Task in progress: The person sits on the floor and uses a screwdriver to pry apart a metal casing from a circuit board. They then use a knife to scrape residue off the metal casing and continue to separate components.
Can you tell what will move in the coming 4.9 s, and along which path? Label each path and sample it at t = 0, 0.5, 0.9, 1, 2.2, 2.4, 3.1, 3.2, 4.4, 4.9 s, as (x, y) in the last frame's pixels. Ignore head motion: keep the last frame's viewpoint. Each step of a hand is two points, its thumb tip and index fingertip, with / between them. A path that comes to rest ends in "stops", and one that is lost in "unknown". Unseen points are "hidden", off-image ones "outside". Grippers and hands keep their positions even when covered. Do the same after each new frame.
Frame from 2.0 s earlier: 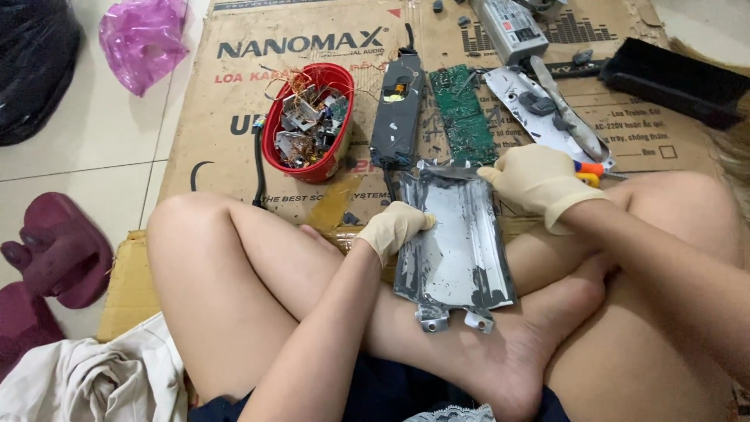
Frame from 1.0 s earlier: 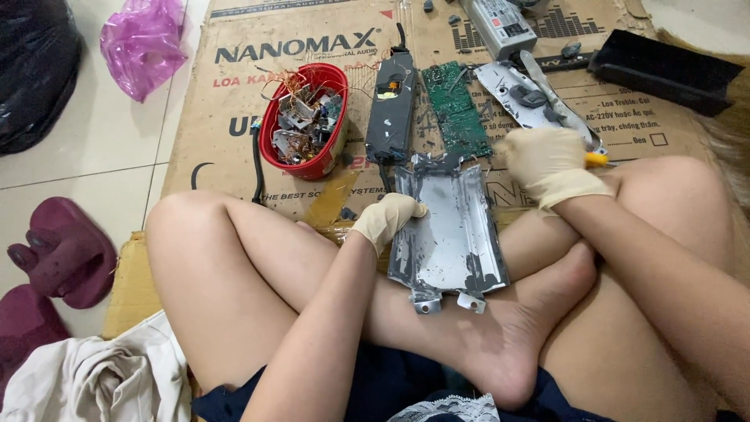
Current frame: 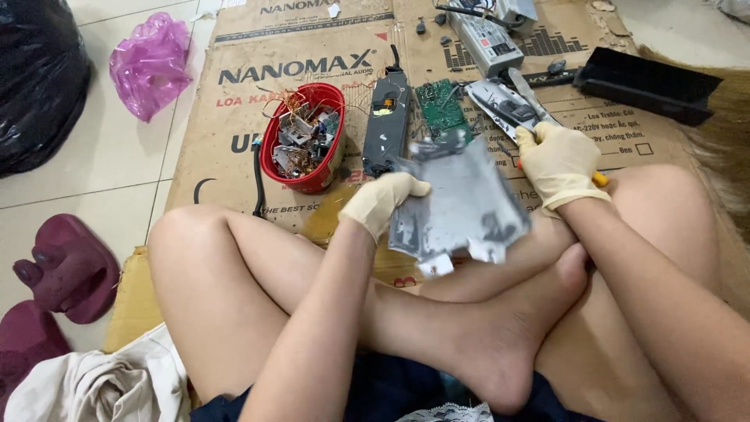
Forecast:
gray metal casing: (457, 202) (409, 237) (440, 221) (444, 223) (433, 226) (424, 208) (429, 118) (422, 122) (328, 105) (342, 105)
yellow-handled knife: (553, 138) (511, 159) (528, 142) (526, 137) (525, 175) (520, 178) (461, 174) (463, 173) (444, 161) (436, 169)
left hand: (423, 193)/(408, 203) (402, 222)/(381, 216) (420, 203)/(400, 209) (423, 203)/(402, 208) (439, 199)/(394, 188) (435, 186)/(411, 172) (407, 151)/(409, 161) (406, 153)/(407, 162) (373, 143)/(376, 150) (374, 137)/(381, 149)
right hand: (516, 134)/(532, 144) (480, 158)/(496, 156) (493, 133)/(502, 150) (492, 132)/(499, 146) (485, 168)/(504, 179) (484, 174)/(500, 184) (444, 168)/(452, 175) (441, 174)/(449, 180) (439, 159)/(436, 144) (413, 169)/(412, 145)

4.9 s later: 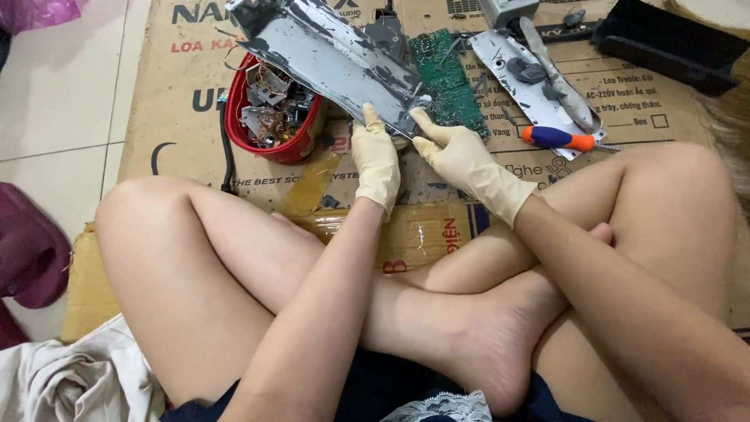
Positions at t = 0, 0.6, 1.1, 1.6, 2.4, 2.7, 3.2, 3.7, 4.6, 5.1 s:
gray metal casing: (332, 63) (342, 66) (345, 64) (350, 56) (355, 52) (352, 51) (383, 74) (383, 76) (380, 78) (387, 80)
yellow-handled knife: (439, 143) (439, 147) (438, 145) (445, 150) (432, 140) (431, 138) (481, 124) (474, 129) (462, 148) (440, 160)
left hand: (369, 104)/(375, 117) (369, 100)/(369, 111) (367, 104)/(369, 118) (371, 99)/(366, 118) (381, 103)/(374, 117) (380, 112)/(371, 122) (380, 105)/(377, 120) (412, 164)/(414, 165) (413, 155)/(410, 152) (403, 154)/(405, 154)
right hand: (413, 142)/(413, 114) (416, 149)/(412, 126) (420, 150)/(418, 136) (419, 150)/(420, 141) (411, 139)/(419, 125) (416, 128)/(424, 120) (472, 121)/(476, 94) (460, 126)/(452, 113) (466, 150)/(449, 143) (430, 163)/(415, 145)

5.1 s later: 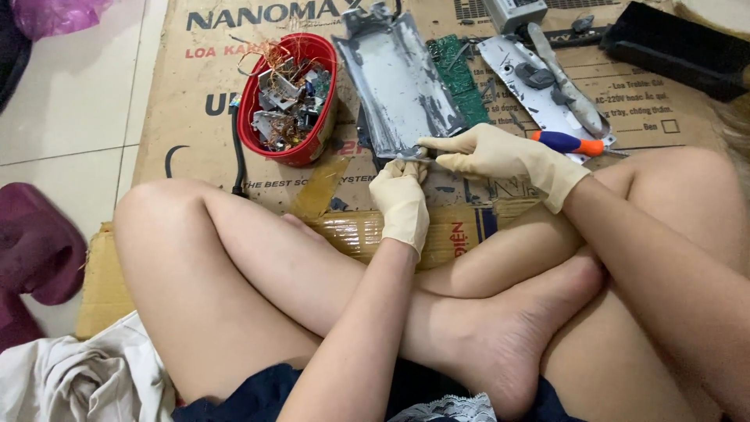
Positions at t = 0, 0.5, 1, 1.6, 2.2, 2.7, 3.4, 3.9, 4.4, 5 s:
gray metal casing: (398, 82) (410, 82) (412, 89) (414, 89) (422, 89) (423, 90) (418, 94) (426, 98) (430, 98) (434, 101)
yellow-handled knife: (451, 162) (429, 160) (429, 163) (424, 161) (416, 174) (414, 171) (414, 166) (411, 168) (418, 163) (474, 127)
left hand: (414, 156)/(415, 155) (407, 159)/(410, 157) (401, 163)/(408, 161) (400, 164)/(407, 160) (393, 172)/(395, 165) (395, 167)/(401, 164) (394, 165)/(404, 167) (387, 163)/(398, 167) (390, 162)/(402, 166) (390, 153)/(403, 162)
right hand: (442, 165)/(426, 147) (426, 163)/(414, 153) (429, 163)/(411, 155) (424, 162)/(406, 156) (406, 172)/(400, 164) (407, 176)/(401, 166) (409, 168)/(397, 158) (402, 169)/(394, 159) (409, 165)/(395, 152) (468, 131)/(463, 114)

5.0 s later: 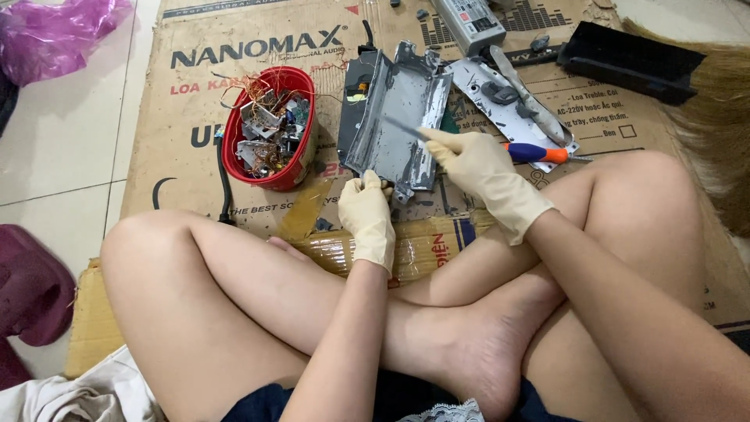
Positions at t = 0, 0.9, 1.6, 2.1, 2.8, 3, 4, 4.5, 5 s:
gray metal casing: (400, 121) (409, 112) (406, 114) (411, 117) (295, 93) (291, 98) (292, 101) (298, 96) (301, 89)
yellow-handled knife: (436, 143) (446, 154) (449, 158) (450, 156) (448, 170) (445, 203) (438, 198) (427, 202) (428, 195)
left hand: (363, 172)/(375, 180) (370, 144)/(344, 155) (382, 137)/(373, 142) (396, 138)/(386, 148) (317, 135)/(309, 147) (314, 134)/(305, 152) (315, 133)/(306, 149) (320, 135)/(312, 144) (325, 135)/(313, 142)
right hand: (430, 147)/(425, 132) (447, 170)/(443, 159) (444, 169)/(440, 163) (444, 171)/(444, 159) (436, 158)/(431, 179) (432, 186)/(428, 217) (433, 208)/(437, 197) (421, 213)/(435, 208) (428, 207)/(436, 208)

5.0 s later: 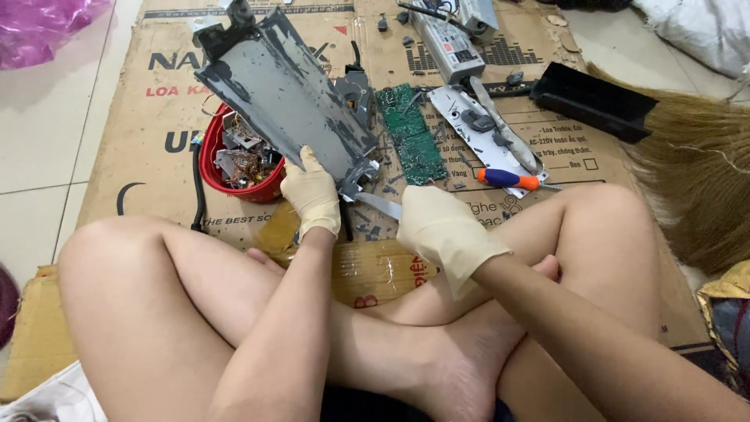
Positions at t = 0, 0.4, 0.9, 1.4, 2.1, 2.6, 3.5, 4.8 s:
gray metal casing: (286, 101) (287, 100) (269, 115) (266, 115) (316, 119) (323, 124) (330, 124) (333, 114)
yellow-handled knife: (410, 217) (410, 223) (399, 223) (386, 223) (447, 157) stops
orange and blue screwdriver: (514, 181) (514, 181) (514, 181) (514, 181) (501, 175) (458, 156) (434, 231) (425, 227)
left hand: (308, 148)/(295, 154) (308, 149)/(297, 156) (299, 149)/(290, 160) (292, 150)/(293, 165) (326, 152)/(322, 168) (330, 160)/(330, 176) (339, 157)/(331, 172) (342, 160)/(333, 176)
right hand: (408, 228)/(416, 229) (404, 228)/(413, 231) (384, 215)/(390, 235) (365, 203)/(364, 196) (471, 170)/(478, 159) (452, 161)/(477, 153) (420, 226)/(421, 209) (412, 225)/(417, 214)

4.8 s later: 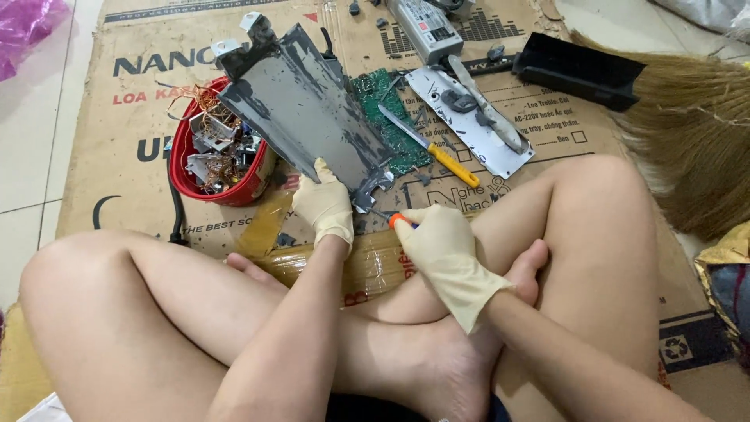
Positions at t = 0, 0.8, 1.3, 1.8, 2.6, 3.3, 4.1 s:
gray metal casing: (307, 115) (308, 116) (309, 115) (301, 121) (308, 118) (320, 129) (330, 129)
orange and blue screwdriver: (408, 226) (399, 232) (398, 234) (403, 218) (401, 187) (374, 202) (367, 207)
right hand: (395, 225)/(400, 213) (392, 235)/(393, 210) (390, 230)/(396, 208) (396, 218)/(400, 199) (388, 197)/(403, 191) (350, 222)/(357, 204) (354, 215)/(356, 208)

